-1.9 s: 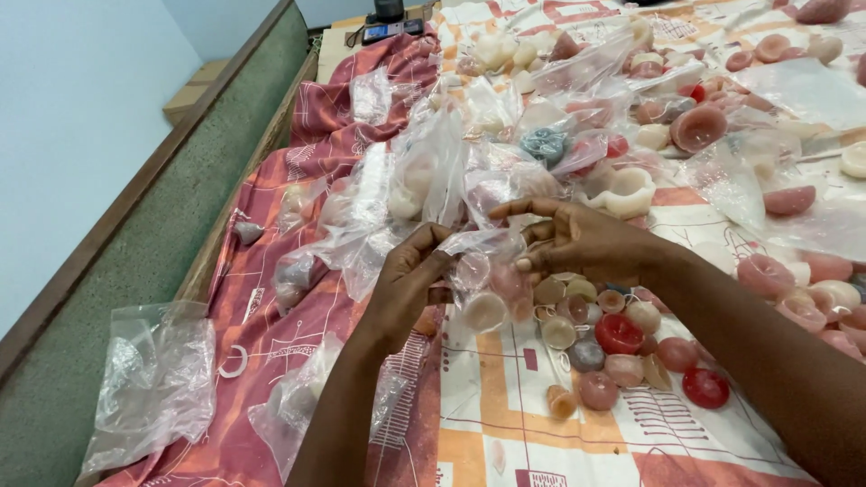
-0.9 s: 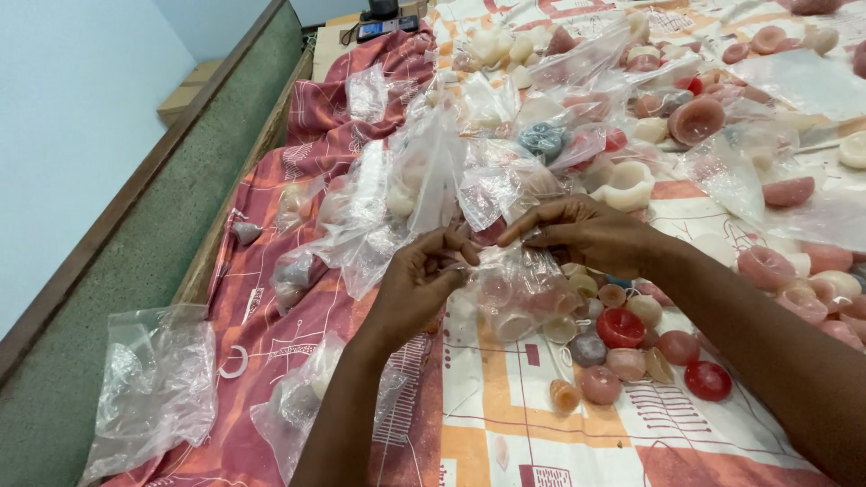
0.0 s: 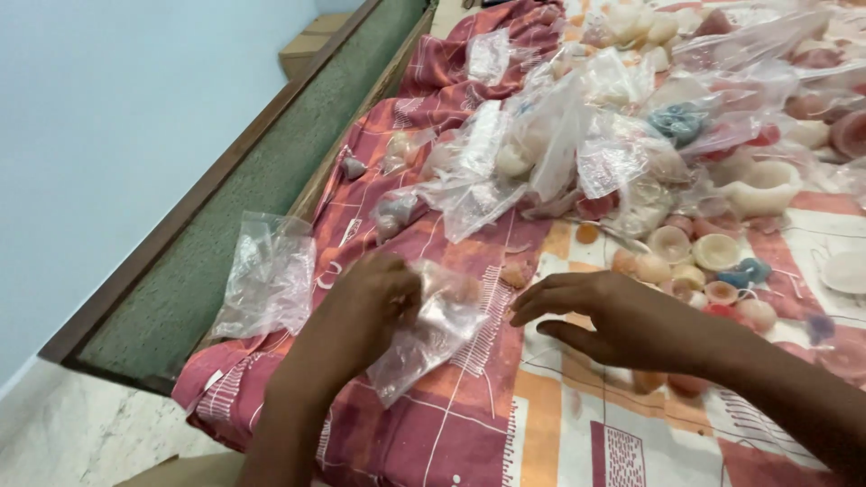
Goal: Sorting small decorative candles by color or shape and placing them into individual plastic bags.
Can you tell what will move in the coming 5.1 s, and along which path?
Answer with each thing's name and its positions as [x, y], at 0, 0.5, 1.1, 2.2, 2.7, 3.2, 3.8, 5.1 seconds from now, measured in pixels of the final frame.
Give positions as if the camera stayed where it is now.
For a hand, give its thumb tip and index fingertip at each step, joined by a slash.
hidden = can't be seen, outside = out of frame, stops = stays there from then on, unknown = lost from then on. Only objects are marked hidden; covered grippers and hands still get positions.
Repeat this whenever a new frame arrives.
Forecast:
small clear bag of pink candles: [433, 311] [423, 312] [410, 312] stops
clear zip bag with cream candles: [647, 203] [648, 196] [650, 189] [643, 196] [629, 217] [613, 286] [691, 312] [730, 334]
left hand: [412, 304]/[409, 315] [505, 270]/[508, 255] [606, 295]/[608, 285] [587, 242]/[582, 197] [595, 241]/[588, 234] [575, 251]/[577, 253] [663, 274]/[656, 275] [686, 308]/[685, 315]
right hand: [542, 331]/[518, 314] [641, 264]/[628, 239] [599, 245]/[638, 201] [649, 183]/[644, 191] [660, 172]/[626, 190] [651, 263]/[635, 256] [703, 305]/[689, 298] [715, 318]/[709, 337]

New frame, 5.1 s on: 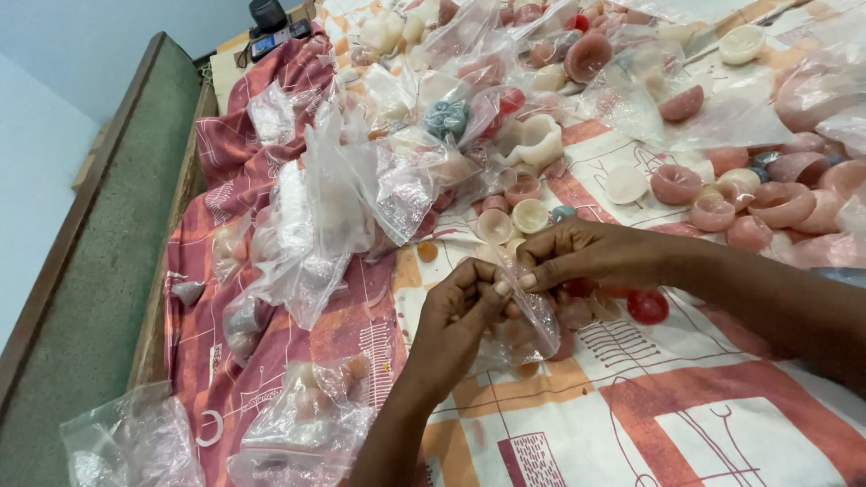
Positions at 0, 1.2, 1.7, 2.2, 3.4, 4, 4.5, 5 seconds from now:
clear zip bag with cream candles: [521, 314] [515, 309] [511, 289] [463, 294] [537, 325] [532, 254] [470, 229] [443, 200]
red round candle: [579, 287] [579, 287] [560, 283] [528, 198] [586, 242] [578, 171] [550, 180] [556, 224]
left hand: [504, 287]/[509, 290] [550, 337]/[501, 222] [561, 319]/[487, 216] [503, 289]/[449, 215] [483, 301]/[472, 293] [481, 249]/[463, 215] [429, 215]/[410, 207] [402, 228]/[383, 215]
right hand: [528, 283]/[535, 298] [532, 314]/[506, 268] [548, 311]/[536, 254] [545, 223]/[524, 191] [534, 276]/[546, 250] [522, 199]/[518, 192] [502, 188]/[502, 177] [512, 207]/[515, 229]

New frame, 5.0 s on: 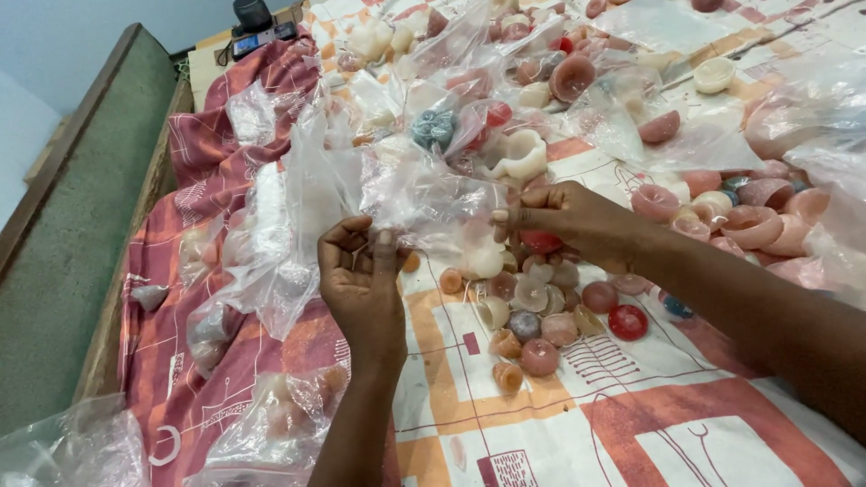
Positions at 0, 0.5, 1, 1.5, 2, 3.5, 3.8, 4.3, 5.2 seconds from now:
clear zip bag with cream candles: [430, 210] [455, 235] [501, 296] [474, 284] [433, 275] [442, 282] [435, 283] [436, 293] [426, 288]
red round candle: [541, 238] [554, 233] [548, 280] [477, 265] [436, 309] [444, 315] [447, 323] [453, 336] [441, 330]
cream cup-shaped candle: [517, 229] [517, 229] [517, 229] [517, 229] [517, 229] [457, 267] [453, 279] [447, 298] [445, 296]
left hand: [387, 237]/[367, 222] [456, 263]/[384, 206] [535, 328]/[484, 212] [508, 296]/[440, 202] [468, 283]/[396, 200] [480, 291]/[418, 202] [467, 287]/[408, 204] [436, 275]/[405, 218] [438, 283]/[390, 205]
right hand: [500, 219]/[501, 241] [521, 205]/[512, 216] [504, 254]/[488, 268] [493, 263]/[483, 217] [521, 226]/[515, 201] [506, 251]/[461, 244] [509, 245]/[485, 226] [507, 274]/[501, 259] [502, 280]/[491, 249]

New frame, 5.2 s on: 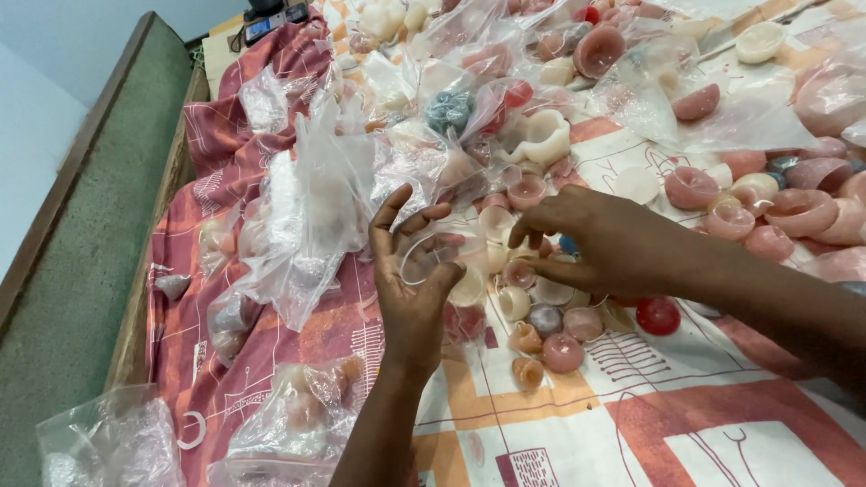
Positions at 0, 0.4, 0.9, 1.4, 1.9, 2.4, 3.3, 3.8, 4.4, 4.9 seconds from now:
clear zip bag with cream candles: [447, 277] [449, 274] [451, 273] [478, 280] [476, 267] [512, 261] [528, 272] [519, 262] [503, 276] outside
red round candle: [463, 321] [462, 324] [462, 318] [461, 313] [460, 307] [517, 294] [534, 316] [520, 304] [505, 310] outside
cream cup-shaped candle: [465, 285] [472, 285] [470, 280] [467, 274] [464, 269] [501, 258] [515, 260] [508, 262] [491, 272] outside
pale translucent candle: [551, 289] [552, 289] [520, 188] [511, 230] [502, 277] [527, 254] [548, 267] [539, 268] [514, 277] hidden
left hand: [458, 271]/[408, 191] [464, 271]/[415, 193] [480, 277]/[420, 193] [493, 269]/[444, 188] [440, 233]/[429, 196] [474, 254]/[473, 236] [480, 247]/[477, 228] [474, 249]/[471, 235] [471, 269]/[459, 209] outside
right hand: [525, 268]/[513, 236] [568, 303]/[523, 277] [537, 214]/[523, 184] [515, 286]/[501, 278] [537, 280]/[543, 260] [540, 217]/[522, 192] [550, 220]/[528, 202] [541, 234]/[514, 209] [545, 241]/[518, 222] outside

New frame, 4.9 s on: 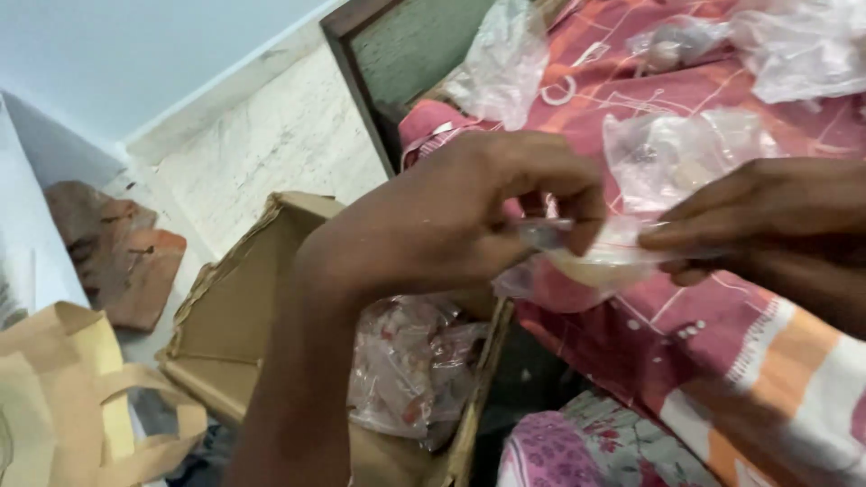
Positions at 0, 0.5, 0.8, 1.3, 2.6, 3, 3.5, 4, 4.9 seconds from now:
small clear bag of pink candles: [704, 152] [704, 152] [704, 152] [821, 146] outside outside outside outside outside
clear zip bag with cream candles: [579, 264] [411, 288] hidden hidden hidden hidden hidden hidden hidden
clear bag of grey and cream candles: [656, 169] [656, 169] [694, 176] [755, 186] [821, 245] [808, 251] outside outside outside
left hand: [550, 242]/[572, 241] [401, 266]/[404, 260] [566, 219]/[576, 172] [781, 226]/[825, 99] outside [856, 203]/outside outside outside outside
right hand: [705, 262]/[661, 243] [448, 274]/[414, 248] [618, 204]/[598, 184] outside/[860, 134] outside outside outside outside outside

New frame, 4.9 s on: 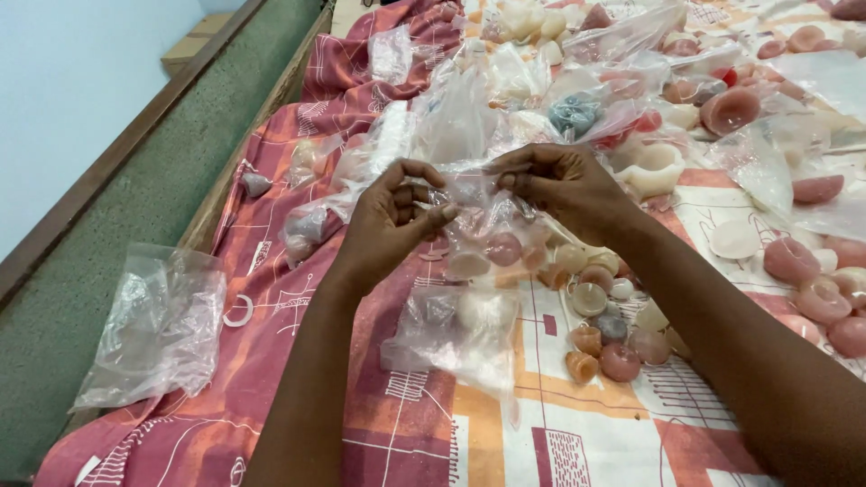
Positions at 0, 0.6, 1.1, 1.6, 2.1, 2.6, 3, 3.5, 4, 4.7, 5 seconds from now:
small clear bag of pink candles: [484, 227] [493, 233] [466, 263] outside outside hidden hidden hidden hidden hidden hidden
clear bag of grey and cream candles: [456, 331] [456, 331] [456, 331] [456, 331] [456, 331] [456, 331] [505, 272] [481, 268] [477, 263] [473, 304] [335, 440]
left hand: [450, 212]/[452, 201] [444, 217]/[451, 218] [463, 227]/[457, 215] outside outside [381, 408]/[377, 367] [480, 271]/[486, 249] [446, 307]/[453, 236] [425, 247]/[420, 238] [406, 340]/[401, 311] outside/[251, 466]
right hand: [510, 184]/[493, 172] [517, 189]/[500, 189] [502, 215]/[490, 200] outside/[215, 486] outside [404, 338]/[421, 318] [509, 292]/[502, 243] [507, 275]/[478, 224] [504, 207]/[498, 197] [499, 259]/[473, 262] [331, 450]/[297, 450]

